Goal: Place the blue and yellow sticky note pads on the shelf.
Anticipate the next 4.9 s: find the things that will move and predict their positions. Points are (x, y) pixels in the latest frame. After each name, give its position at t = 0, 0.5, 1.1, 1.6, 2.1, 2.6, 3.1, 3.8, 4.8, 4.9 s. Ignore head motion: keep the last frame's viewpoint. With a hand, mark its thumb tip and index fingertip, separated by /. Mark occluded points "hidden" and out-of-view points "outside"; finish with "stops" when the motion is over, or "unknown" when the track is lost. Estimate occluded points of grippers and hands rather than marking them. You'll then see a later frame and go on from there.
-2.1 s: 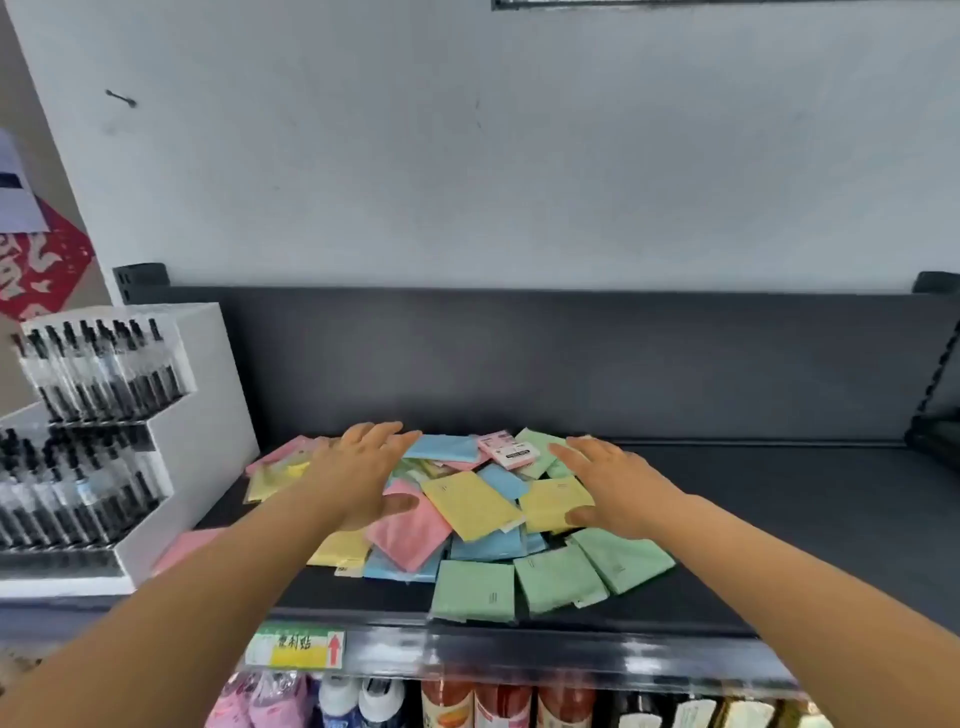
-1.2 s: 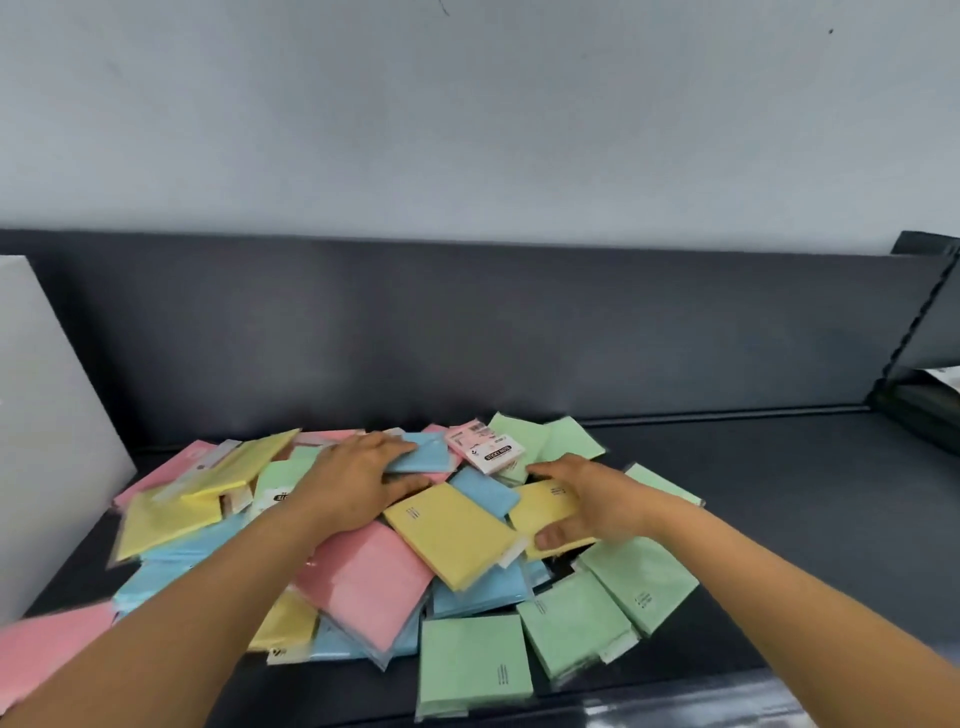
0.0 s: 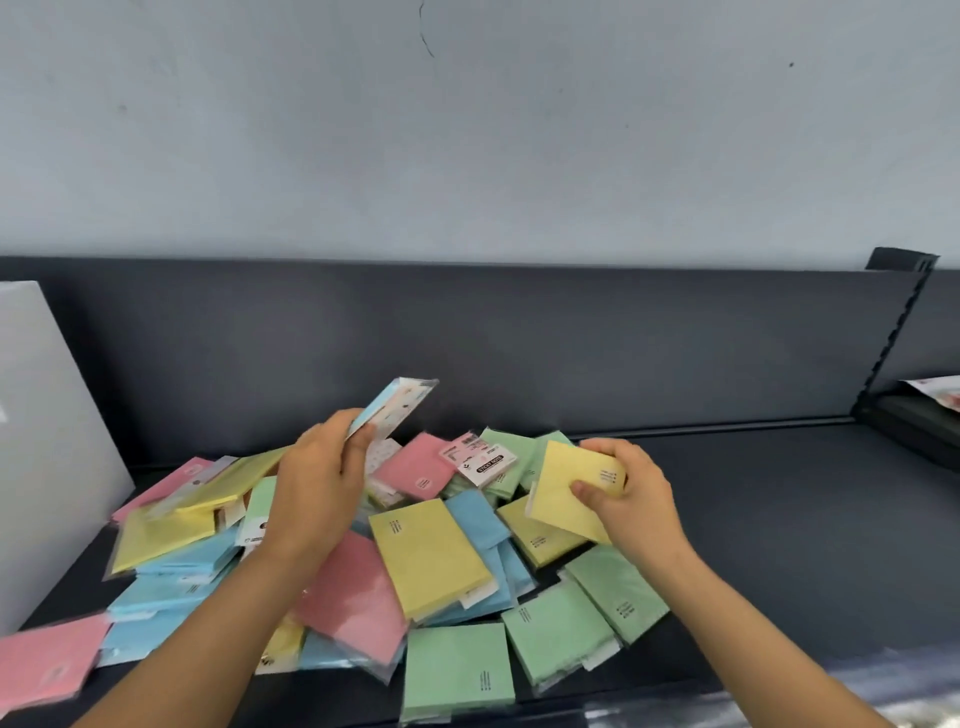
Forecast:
blue sticky note pad: (390, 407) (487, 421) (698, 453) (956, 526) (902, 477) (825, 423) (784, 470) (769, 442) stops
small yellow sticky note pad: (576, 489) (613, 483) (838, 539) outside outside (892, 467) (860, 463) (839, 436) stops
left hand: (367, 422)/(370, 414) (454, 427)/(466, 422) (679, 457)/(678, 450) outside/(955, 519) (922, 477)/(907, 473) (839, 413)/(832, 409) (833, 483)/(794, 462) (806, 451)/(783, 426) (749, 464)/(721, 442) (738, 467)/(706, 438)
right hand: (572, 482)/(577, 446) (608, 473)/(614, 437) (837, 524)/(848, 485) outside outside (901, 455)/(889, 428) (861, 479)/(847, 444) (836, 456)/(828, 425) (786, 465)/(760, 410) (776, 471)/(748, 413)

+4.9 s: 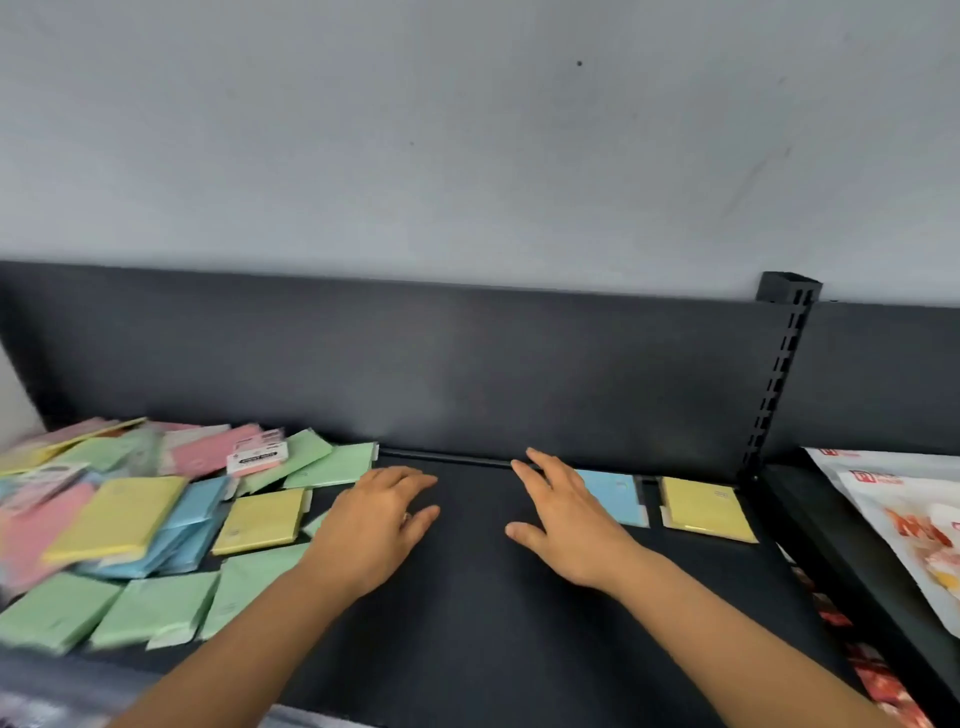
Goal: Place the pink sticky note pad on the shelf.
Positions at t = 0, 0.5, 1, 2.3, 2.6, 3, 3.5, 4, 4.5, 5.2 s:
large pink sticky note pad: (210, 452) (210, 452) (210, 452) (218, 447) (222, 443) (207, 403) (189, 398) (241, 415) (431, 490) (577, 575)
small pink sticky note pad: (257, 453) (257, 453) (257, 453) (249, 451) (257, 443) (285, 409) (313, 444) (361, 478) (581, 540) (743, 609)
left hand: (439, 502)/(439, 468) (298, 491)/(303, 452) (156, 464)/(180, 433) (211, 466)/(208, 462) (202, 453)/(217, 441) (181, 409)/(183, 421) (180, 407)/(183, 401) (228, 427)/(214, 430) (408, 497)/(403, 500) (560, 599)/(565, 571)
right hand: (504, 519)/(514, 450) (396, 522)/(407, 448) (247, 486)/(276, 423) (235, 462)/(261, 433) (262, 448)/(266, 426) (292, 417)/(284, 422) (312, 434)/(318, 434) (365, 466)/(366, 463) (599, 532)/(597, 522) (772, 600)/(764, 586)

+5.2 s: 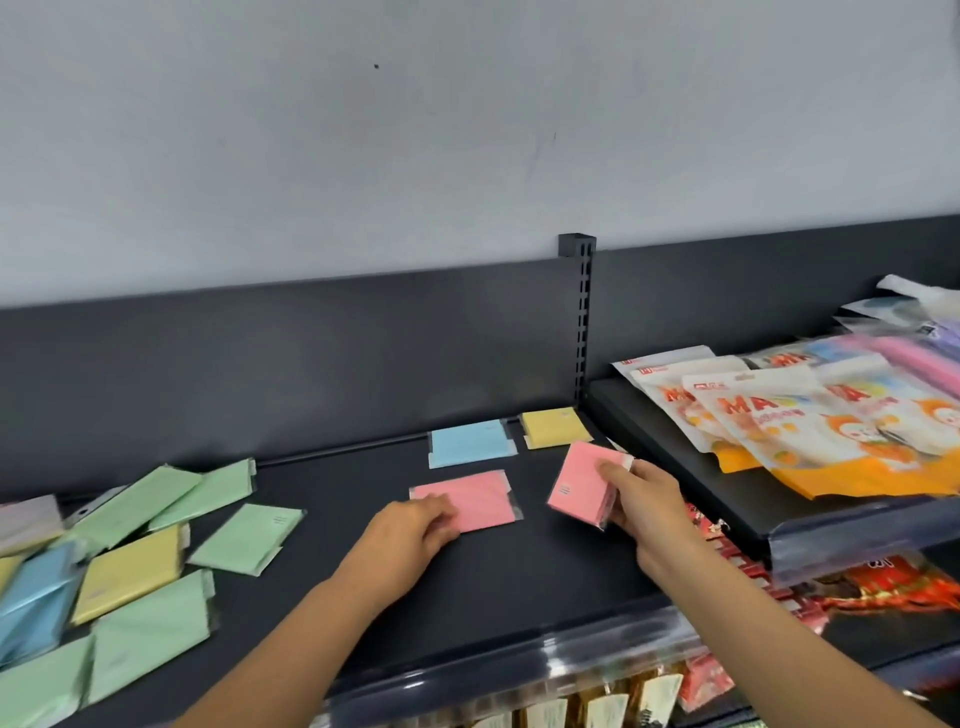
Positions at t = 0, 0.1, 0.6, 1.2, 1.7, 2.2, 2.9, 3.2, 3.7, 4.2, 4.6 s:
large pink sticky note pad: (468, 501) (470, 500) (483, 498) (431, 516) (374, 461) (397, 462) (393, 459) stops
small pink sticky note pad: (588, 483) (582, 483) (564, 478) (511, 453) (477, 452) (464, 487) (419, 505) (389, 512) (393, 509) (390, 504) (388, 502)
left hand: (458, 525)/(458, 504) (461, 522)/(461, 501) (469, 518)/(461, 490) (402, 539)/(403, 490) (349, 480)/(349, 435) (372, 478)/(384, 437) (368, 471)/(378, 449) (366, 507)/(374, 480) (370, 530)/(373, 483) (372, 525)/(371, 485) (335, 523)/(328, 485)
right hand: (602, 468)/(597, 462) (595, 466)/(590, 461) (570, 451)/(566, 451) (512, 420)/(502, 423) (471, 421)/(469, 422) (442, 451)/(438, 448) (408, 522)/(395, 461) (374, 529)/(363, 468) (404, 523)/(404, 464) (402, 515)/(403, 463) (411, 527)/(409, 469)

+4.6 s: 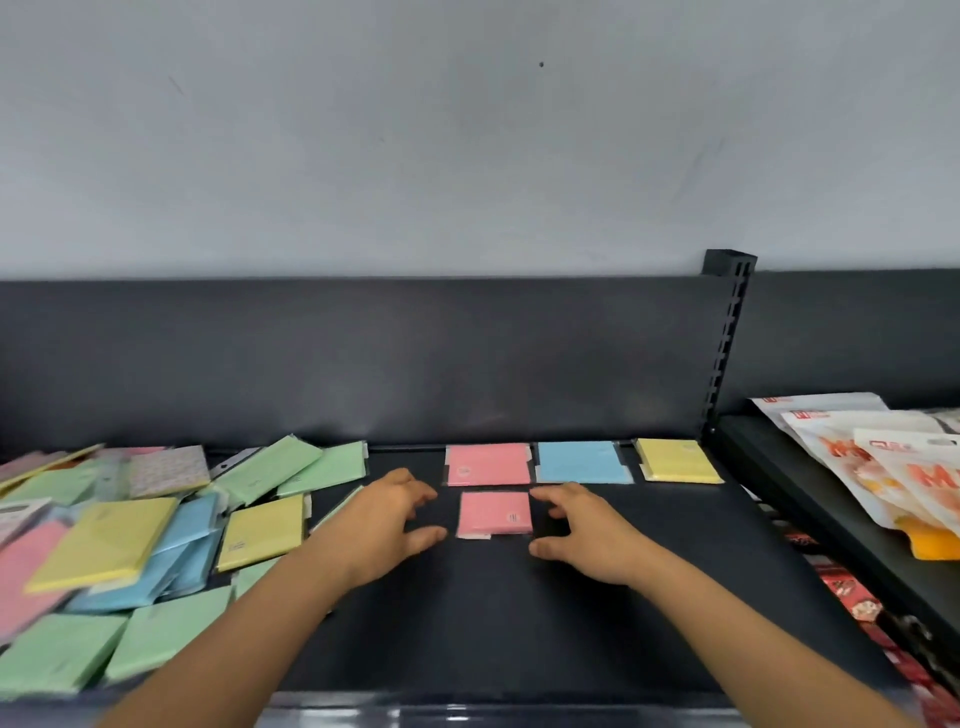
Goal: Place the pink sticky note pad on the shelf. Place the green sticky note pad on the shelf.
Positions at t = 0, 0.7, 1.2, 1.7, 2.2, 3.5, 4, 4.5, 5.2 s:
large yellow sticky note pad: (45, 465) (45, 465) (45, 465) (45, 465) (38, 469) outside (62, 435) (196, 447) (405, 495)
green sticky note pad: (53, 485) (53, 485) (53, 485) (53, 485) (53, 485) (26, 444) (114, 470) (248, 495) (488, 545)
left hand: (450, 527)/(442, 485) (369, 601)/(373, 552) (194, 616)/(200, 560) outside outside outside outside/(9, 423) (110, 474)/(153, 436) (328, 514)/(380, 469)
right hand: (524, 545)/(523, 483) (488, 580)/(493, 510) (336, 584)/(352, 506) (125, 521)/(166, 465) (30, 481)/(53, 455) (58, 422)/(51, 415) (136, 448)/(143, 441) (273, 471)/(275, 463) (516, 516)/(515, 504)

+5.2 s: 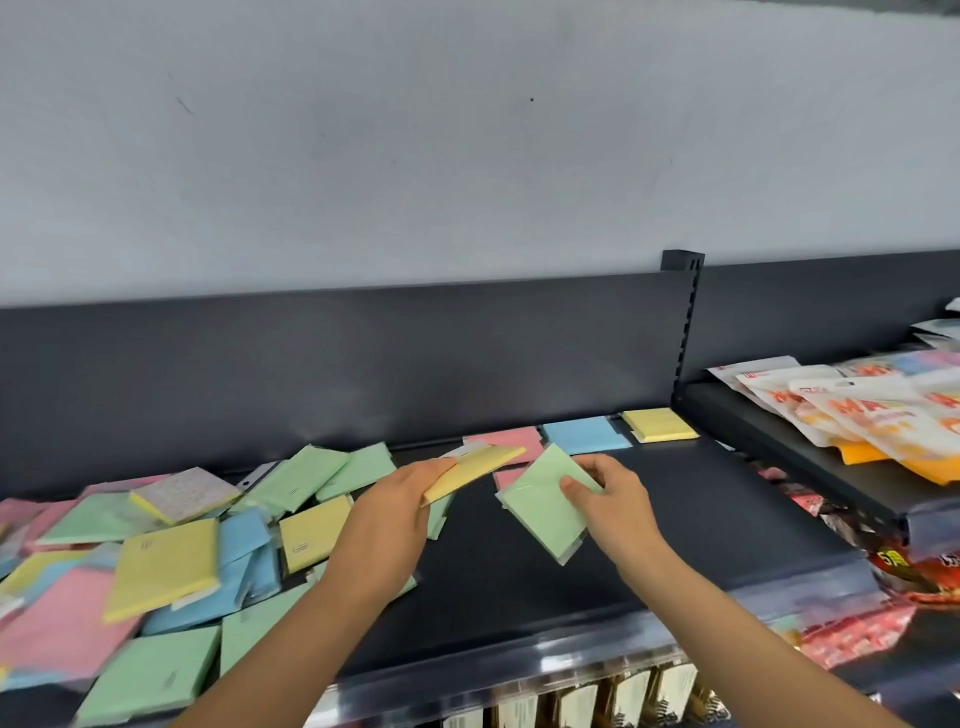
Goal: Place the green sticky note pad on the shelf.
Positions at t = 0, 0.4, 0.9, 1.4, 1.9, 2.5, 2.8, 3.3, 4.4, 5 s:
large yellow sticky note pad: (474, 470) (518, 430) (595, 424) (690, 466) (702, 480) (718, 467) (722, 472) (697, 469) stops
green sticky note pad: (549, 501) (611, 472) (692, 365) (728, 355) (712, 354) (693, 349) (678, 357) (629, 378) (342, 404) (319, 419)
green sticky note pad: (438, 515) (438, 515) (438, 515) (438, 515) (438, 515) (438, 515) (438, 515) (438, 515) (409, 508) (405, 481)
left hand: (414, 493)/(454, 448) (462, 443)/(495, 410) (543, 418)/(583, 393) (651, 451)/(682, 436) (669, 479)/(700, 455) (729, 488)/(705, 452) (719, 472)/(693, 444) (591, 369)/(576, 364) (316, 396)/(308, 393) (296, 410)/(290, 405)
right hand: (567, 475)/(564, 465) (629, 450)/(625, 439) (717, 343)/(717, 332) (750, 333)/(751, 324) (732, 335)/(728, 326) (707, 331)/(705, 321) (688, 339)/(687, 330) (635, 357)/(627, 349) (387, 506)/(398, 454) (406, 507)/(404, 435)

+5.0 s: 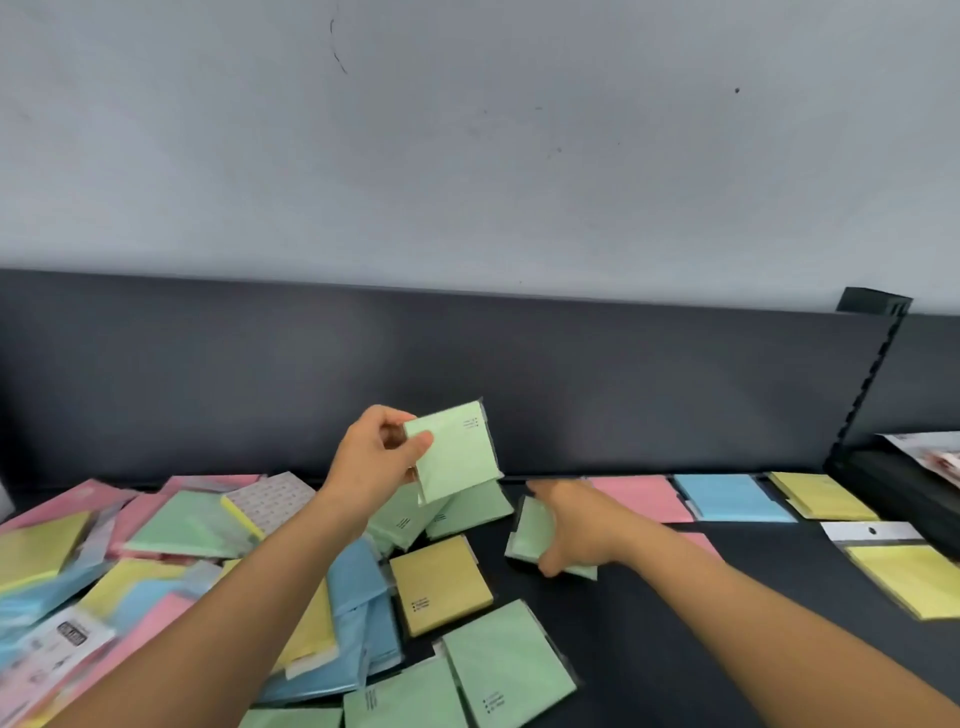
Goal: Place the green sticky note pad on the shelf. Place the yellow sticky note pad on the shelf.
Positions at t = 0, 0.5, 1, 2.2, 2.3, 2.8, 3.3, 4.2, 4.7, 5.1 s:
green sticky note pad: (454, 449) (447, 447) (506, 460) (572, 561) (574, 562) (575, 565) stops
green sticky note pad: (543, 536) (530, 496) (564, 493) (564, 493) (564, 493) (559, 497) (550, 498) stops
left hand: (424, 432)/(417, 425) (412, 440)/(419, 424) (477, 458)/(480, 445) (485, 500)/(495, 488) (484, 498)/(496, 489) (493, 502)/(504, 492) (483, 498)/(496, 489) (369, 513)/(383, 505) (110, 535)/(136, 512) outside/(36, 511)
right hand: (537, 566)/(527, 471) (543, 534)/(516, 471) (545, 443)/(534, 431) (556, 515)/(541, 511) (560, 517)/(545, 512) (575, 500)/(561, 476) (552, 557)/(534, 497) (460, 525)/(463, 478) (254, 544)/(287, 491) (158, 557)/(209, 505)

